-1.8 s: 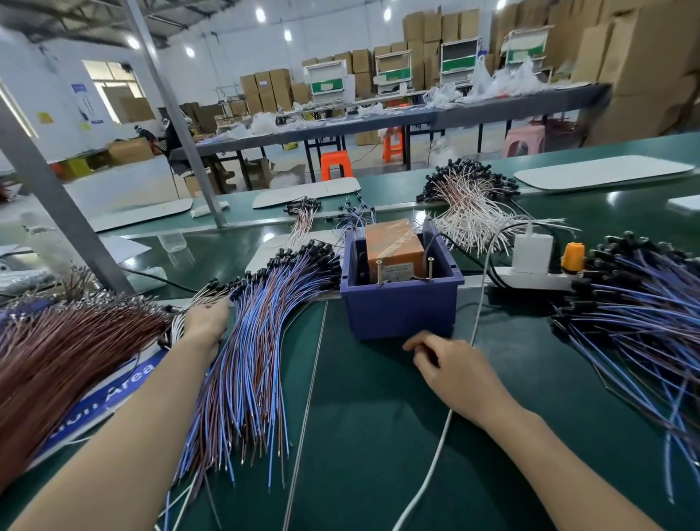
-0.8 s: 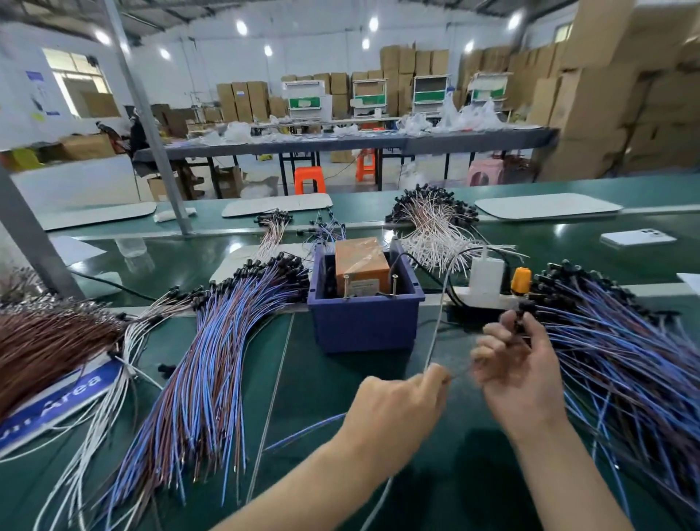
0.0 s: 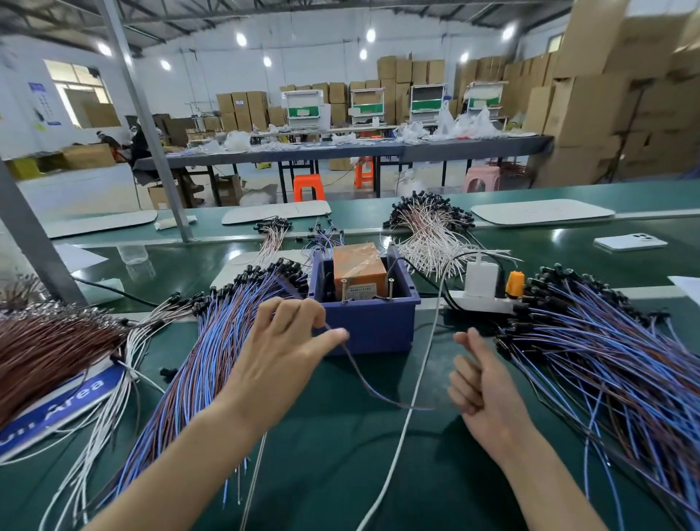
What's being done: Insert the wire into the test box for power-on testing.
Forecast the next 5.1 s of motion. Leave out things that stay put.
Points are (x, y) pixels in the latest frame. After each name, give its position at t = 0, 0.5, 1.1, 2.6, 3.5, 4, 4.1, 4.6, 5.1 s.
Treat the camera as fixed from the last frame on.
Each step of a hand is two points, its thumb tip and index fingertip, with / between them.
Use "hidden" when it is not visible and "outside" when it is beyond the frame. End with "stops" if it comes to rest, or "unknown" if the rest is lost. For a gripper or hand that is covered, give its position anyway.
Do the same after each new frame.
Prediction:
blue and brown wire with black indicator light: (377, 394) (395, 457) (372, 460) (380, 408) stops
left hand: (308, 340)/(337, 322) (402, 397)/(427, 386) (366, 348)/(374, 340) (328, 316)/(328, 315) stops
right hand: (471, 330)/(450, 342) (430, 347)/(406, 345) (369, 353)/(362, 358) (410, 318)/(405, 318) (405, 323)/(402, 323) stops

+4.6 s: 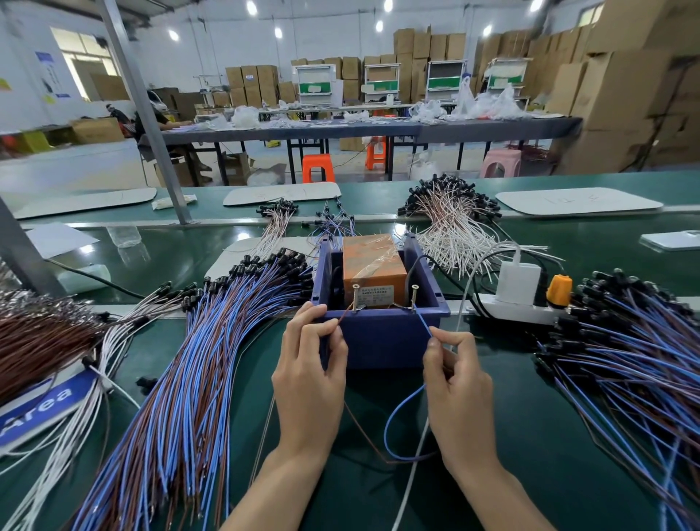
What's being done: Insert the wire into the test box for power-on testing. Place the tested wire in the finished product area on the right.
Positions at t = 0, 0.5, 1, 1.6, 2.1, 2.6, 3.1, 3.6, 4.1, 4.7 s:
blue and brown wire with black indicator light: (393, 454) (394, 453) (395, 457) (396, 374) (502, 295) (663, 298) (680, 216) hidden hidden hidden
left hand: (338, 333)/(335, 327) (338, 333)/(335, 328) (338, 336)/(334, 327) (328, 333)/(306, 318) (512, 312)/(509, 269) (671, 194)/(672, 214) (576, 165)/(598, 180) (652, 312)/(658, 327) (451, 342)/(483, 365) (358, 363)/(377, 394)
right hand: (433, 346)/(426, 343) (433, 346)/(427, 341) (436, 348)/(427, 341) (460, 347)/(442, 356) (510, 205)/(494, 183) outside outside outside (474, 351)/(450, 335) (382, 359)/(361, 366)

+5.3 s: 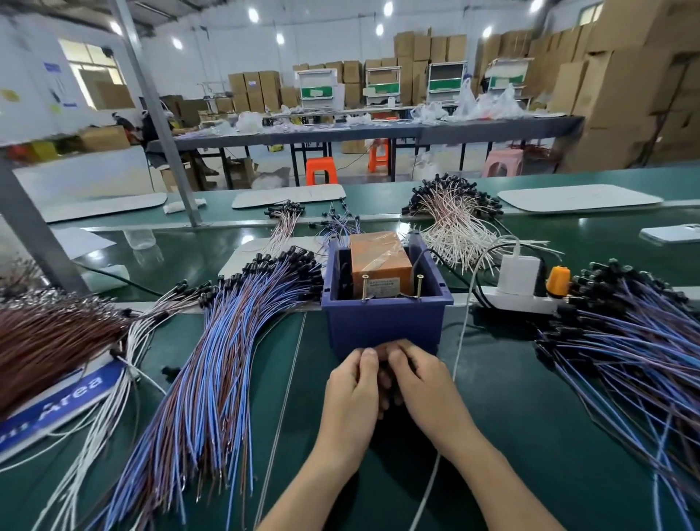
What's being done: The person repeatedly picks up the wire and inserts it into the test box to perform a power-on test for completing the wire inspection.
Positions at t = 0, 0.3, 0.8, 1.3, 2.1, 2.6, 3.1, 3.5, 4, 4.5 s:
blue and brown wire with black indicator light: hidden hidden hidden hidden (250, 249) (366, 250) (452, 391) (408, 401) (384, 493) (391, 493)
left hand: (369, 351)/(385, 376) (301, 299)/(326, 306) (255, 303)/(253, 304) (266, 280)/(257, 281) (235, 252)/(238, 254) (374, 271)/(373, 272) (437, 401)/(439, 372) (299, 314)/(294, 315) (401, 355)/(403, 327) (423, 376)/(416, 334)
right hand: (391, 347)/(373, 359) (395, 347)/(374, 353) (397, 346)/(376, 352) (398, 345)/(377, 345) (403, 341)/(383, 340) (454, 305)/(416, 308) (517, 312)/(526, 345) (504, 309)/(486, 330) (411, 340)/(397, 317) (393, 354)/(408, 377)

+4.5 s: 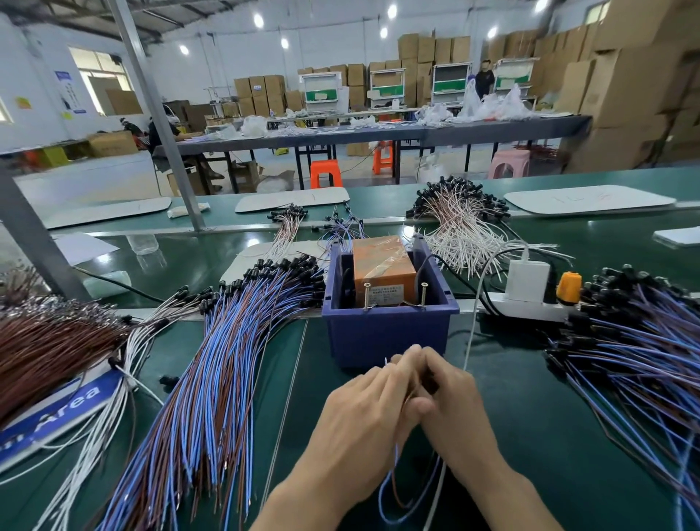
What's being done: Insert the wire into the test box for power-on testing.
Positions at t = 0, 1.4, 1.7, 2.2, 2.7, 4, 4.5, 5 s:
blue and brown wire with black indicator light: (394, 517) (405, 505) (400, 508) (406, 503) (408, 475) (406, 459) stops
left hand: (428, 392)/(420, 345) (384, 355)/(394, 352) (400, 366)/(413, 357) (380, 356)/(393, 347) (348, 339)/(347, 340) (354, 327)/(349, 329) stops
right hand: (396, 366)/(411, 391) (432, 335)/(430, 343) (418, 343)/(419, 351) (396, 353)/(390, 356) (446, 326)/(442, 334) (430, 319)/(428, 329) stops

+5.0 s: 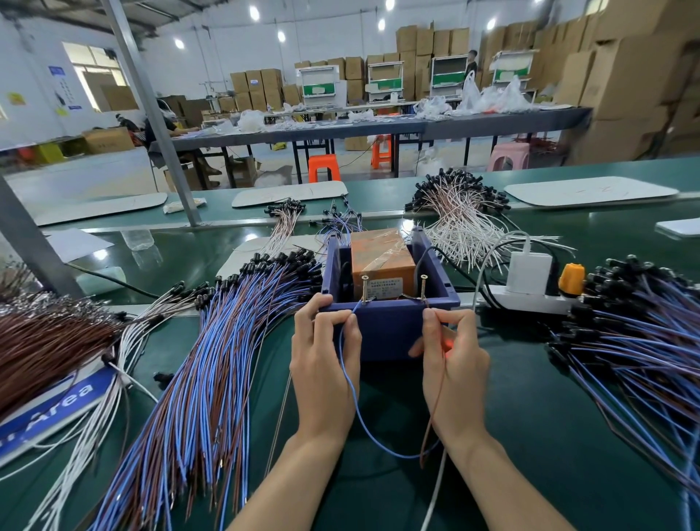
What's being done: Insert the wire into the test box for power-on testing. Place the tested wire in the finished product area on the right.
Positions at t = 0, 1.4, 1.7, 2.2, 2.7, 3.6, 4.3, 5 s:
blue and brown wire with black indicator light: (407, 455) (400, 472) (396, 480) (503, 362) (671, 302) outside hidden hidden
left hand: (352, 322)/(349, 320) (349, 336)/(345, 331) (322, 377)/(328, 348) (506, 377)/(495, 354) outside (634, 230)/(645, 248) (615, 349)/(644, 371) (264, 309)/(270, 322)
right hand: (430, 313)/(429, 323) (425, 331)/(431, 336) (435, 364)/(431, 346) (518, 295)/(520, 288) outside outside (636, 367)/(610, 344) (370, 369)/(353, 369)

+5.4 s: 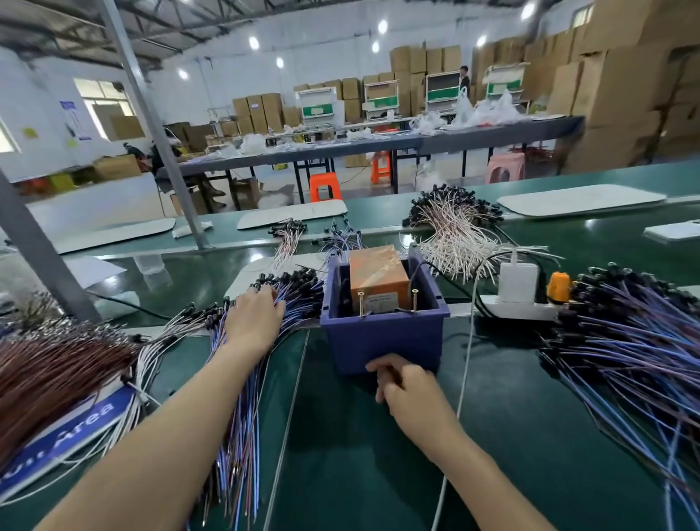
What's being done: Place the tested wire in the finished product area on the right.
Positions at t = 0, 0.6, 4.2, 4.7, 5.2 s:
blue and brown wire with black indicator light: hidden (273, 279) hidden (429, 414) (428, 414)
left hand: (280, 298)/(271, 294) (266, 288)/(264, 292) unknown

